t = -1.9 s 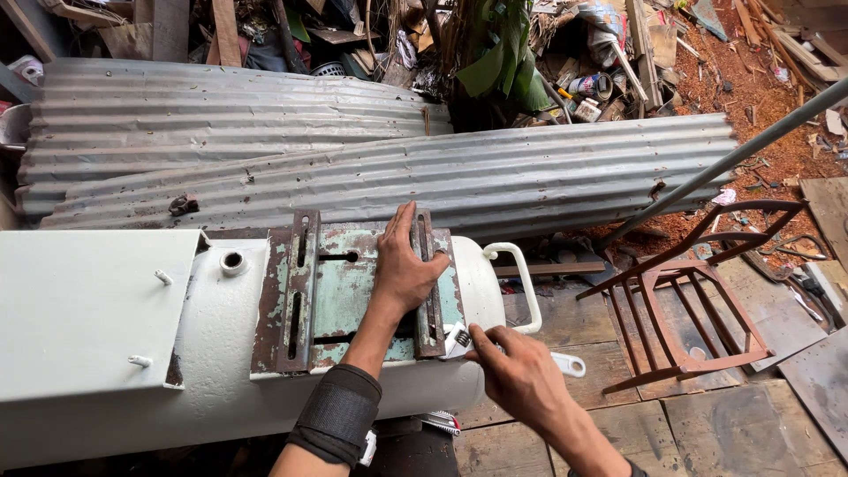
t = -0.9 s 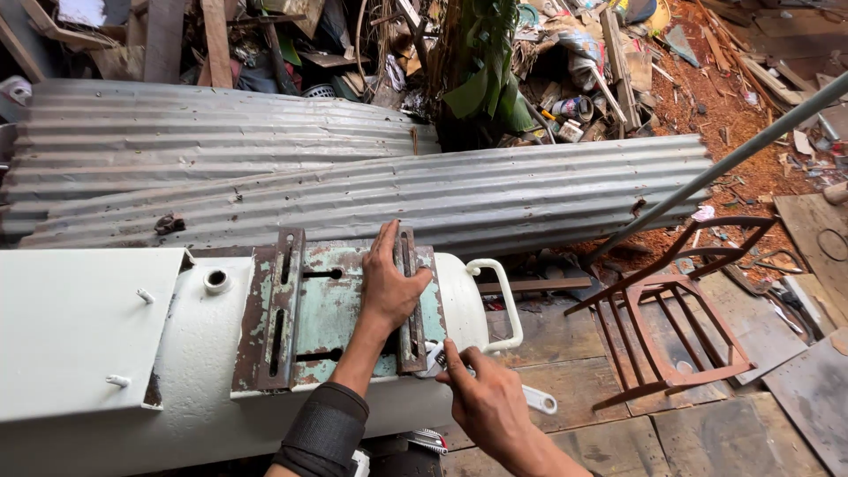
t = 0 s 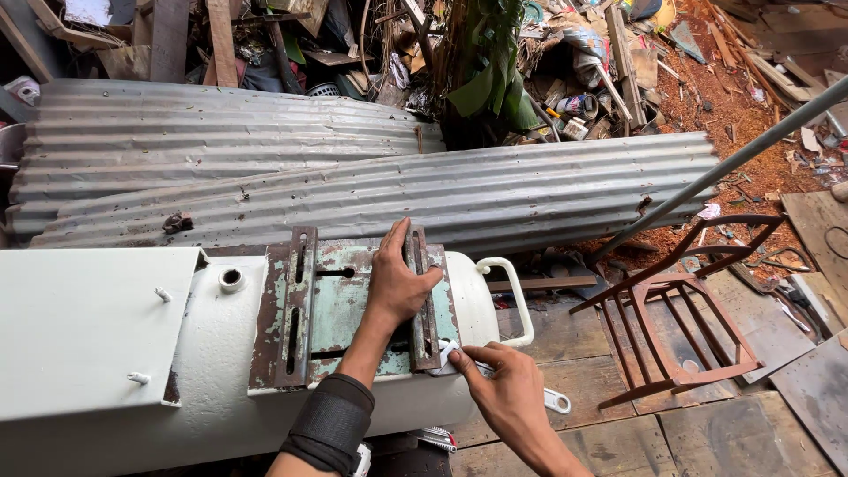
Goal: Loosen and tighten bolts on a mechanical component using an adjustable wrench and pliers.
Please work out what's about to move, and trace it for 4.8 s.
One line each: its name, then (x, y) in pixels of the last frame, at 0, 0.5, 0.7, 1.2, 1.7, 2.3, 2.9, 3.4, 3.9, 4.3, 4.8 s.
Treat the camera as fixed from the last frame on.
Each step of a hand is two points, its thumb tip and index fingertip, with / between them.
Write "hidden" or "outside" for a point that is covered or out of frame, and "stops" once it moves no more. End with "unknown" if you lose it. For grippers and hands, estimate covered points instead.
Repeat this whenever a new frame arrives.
silver adjustable wrench: (496, 379) (493, 374) (499, 364) (503, 369) (500, 356) (489, 310) (539, 366) (532, 443) (528, 440) (498, 379) (489, 381)
right hand: (453, 355)/(462, 353) (478, 384)/(476, 350) (477, 371)/(471, 341) (460, 373)/(467, 342) (462, 363)/(463, 333) (467, 331)/(457, 305) (521, 369)/(531, 351) (524, 424)/(523, 441) (520, 425)/(518, 443) (473, 376)/(481, 353) (460, 376)/(461, 347)

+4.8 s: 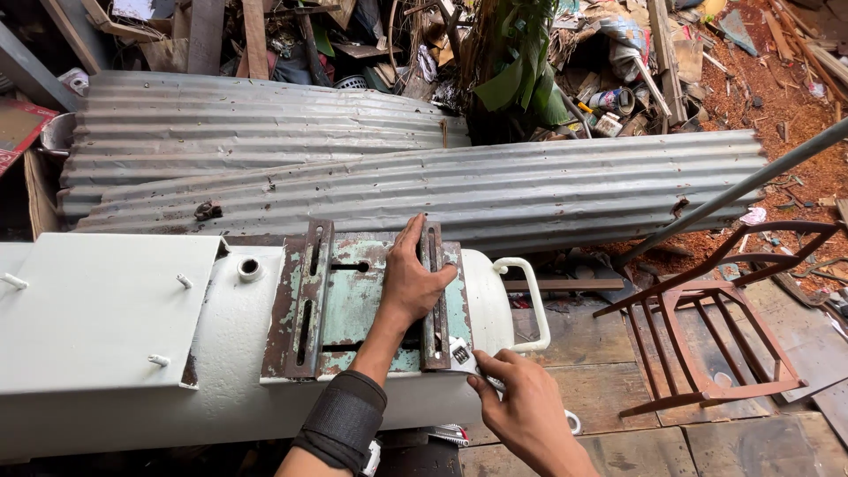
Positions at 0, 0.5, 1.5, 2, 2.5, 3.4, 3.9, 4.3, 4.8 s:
silver adjustable wrench: (501, 386) (515, 374) (513, 400) (512, 397) (501, 388) (520, 395) (514, 398) (511, 395) (501, 396)
right hand: (471, 379)/(474, 350) (492, 377)/(490, 349) (486, 381)/(497, 400) (485, 380)/(495, 393) (470, 379)/(477, 357) (486, 380)/(502, 391) (486, 377)/(494, 392) (484, 380)/(491, 384) (472, 386)/(478, 360)

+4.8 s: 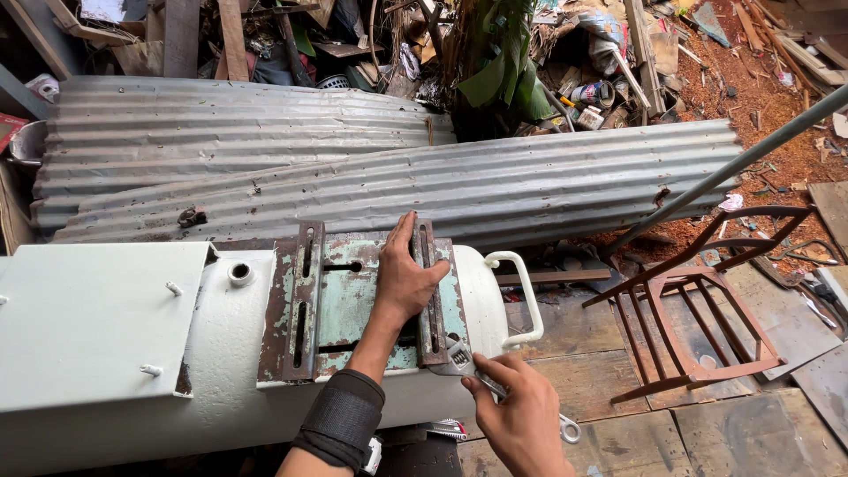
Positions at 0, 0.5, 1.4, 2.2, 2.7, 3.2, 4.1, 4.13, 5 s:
silver adjustable wrench: (497, 388) (492, 381) (494, 338) (522, 399) (506, 391) (493, 389) (500, 389) (500, 384) (505, 369)
right hand: (468, 380)/(473, 353) (462, 371)/(469, 351) (469, 351)/(466, 328) (496, 381)/(504, 387) (482, 386)/(493, 376) (467, 379)/(471, 351) (464, 385)/(466, 351) (465, 381)/(467, 347) (466, 374)/(463, 338)

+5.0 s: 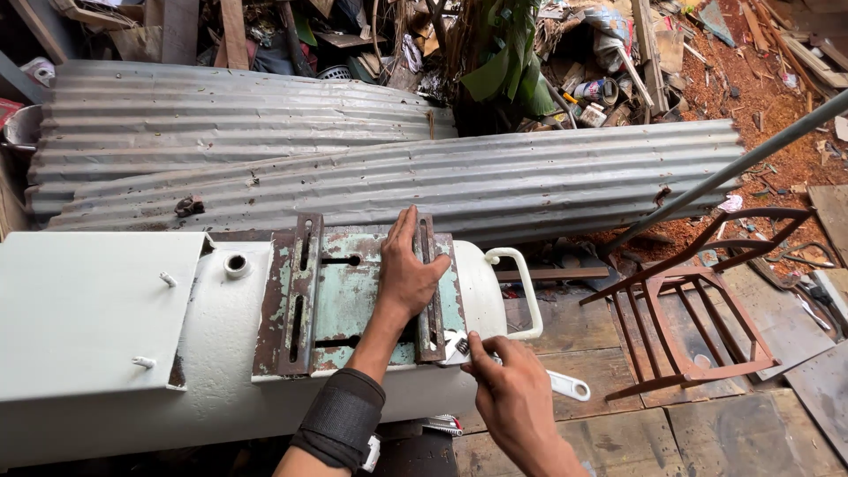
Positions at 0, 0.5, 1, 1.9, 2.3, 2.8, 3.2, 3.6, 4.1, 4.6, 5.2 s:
silver adjustable wrench: (510, 367) (493, 463) outside outside stops
large rusty pliers: hidden hidden outside outside outside outside outside (438, 467) (505, 415) (517, 386) (528, 357)
left hand: (440, 260)/(407, 211) (441, 252)/(408, 203) (304, 427)/(329, 397) (301, 436)/(290, 421) (334, 398)/(323, 384) (319, 398)/(326, 387) (313, 476)/(314, 469) outside/(452, 469) (521, 466)/(522, 432) (449, 263)/(429, 238) (460, 253)/(430, 217)
right hand: (471, 371)/(468, 335) (479, 464)/(492, 435) outside/(435, 468) outside outside outside outside outside (521, 443)/(519, 410) (551, 439)/(539, 403) (556, 385)/(551, 359)

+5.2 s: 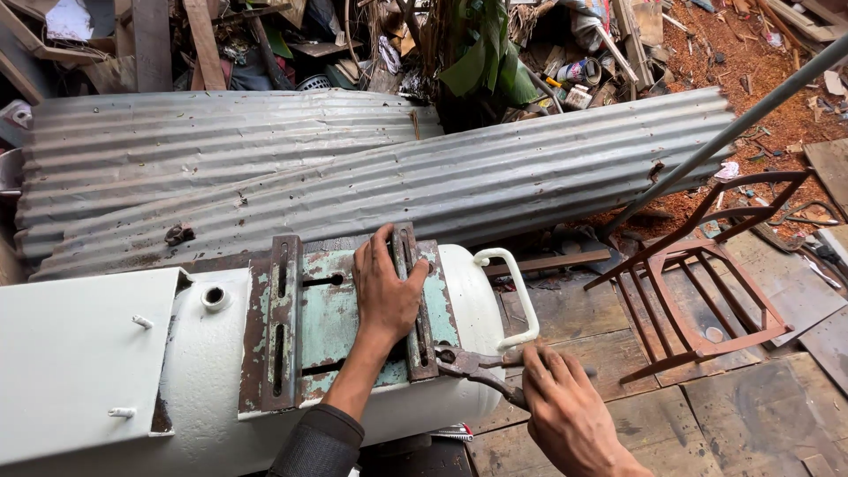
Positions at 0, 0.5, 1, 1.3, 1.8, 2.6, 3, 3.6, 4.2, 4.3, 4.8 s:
large rusty pliers: (504, 372) (493, 377) (488, 384) (480, 331) (473, 292) (481, 410) (474, 450) (483, 411) (477, 322) (471, 313) (510, 341)
left hand: (424, 265)/(389, 230) (423, 266)/(387, 230) (428, 284)/(381, 222) stops
right hand: (538, 398)/(531, 370) (522, 401)/(512, 360) (515, 387)/(505, 349) (504, 326)/(495, 299) (489, 297)/(476, 279) (489, 423)/(492, 386) (508, 438)/(501, 352) (530, 391)/(505, 337) (512, 307)/(476, 282) (507, 312)/(472, 282) (548, 359)/(535, 324)

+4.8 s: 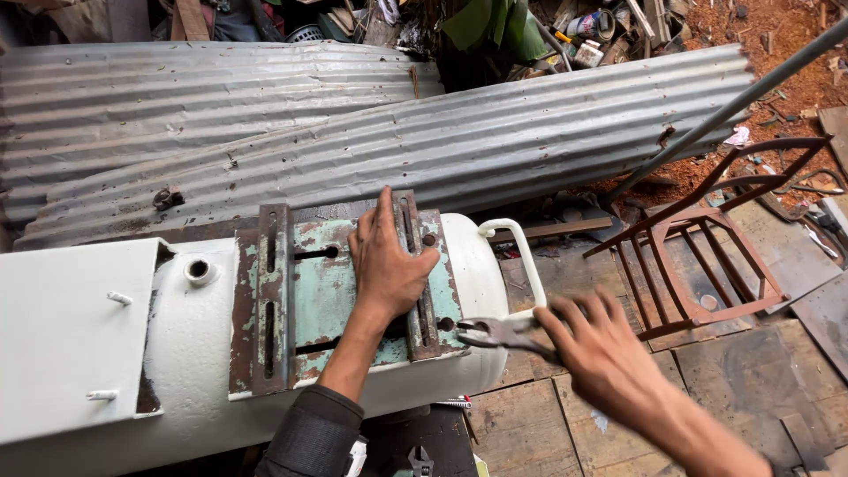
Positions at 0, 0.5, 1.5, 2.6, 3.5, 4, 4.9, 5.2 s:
silver adjustable wrench: (421, 465) (421, 465) (421, 465) outside (292, 431) (257, 394) (247, 367) (256, 398)
large rusty pliers: (519, 337) (420, 476) outside outside outside hidden hidden hidden
left hand: (428, 257)/(379, 193) (414, 258)/(370, 206) outside/(375, 473) (310, 278)/(323, 240) (240, 467)/(268, 452) (249, 441)/(238, 390) (236, 389)/(248, 392) (241, 428)/(248, 373)
right hand: (550, 342)/(538, 305) outside/(433, 445) (431, 471)/(433, 456) outside outside/(256, 447) (330, 447)/(331, 438) (290, 290)/(315, 266) (291, 294)/(311, 266)

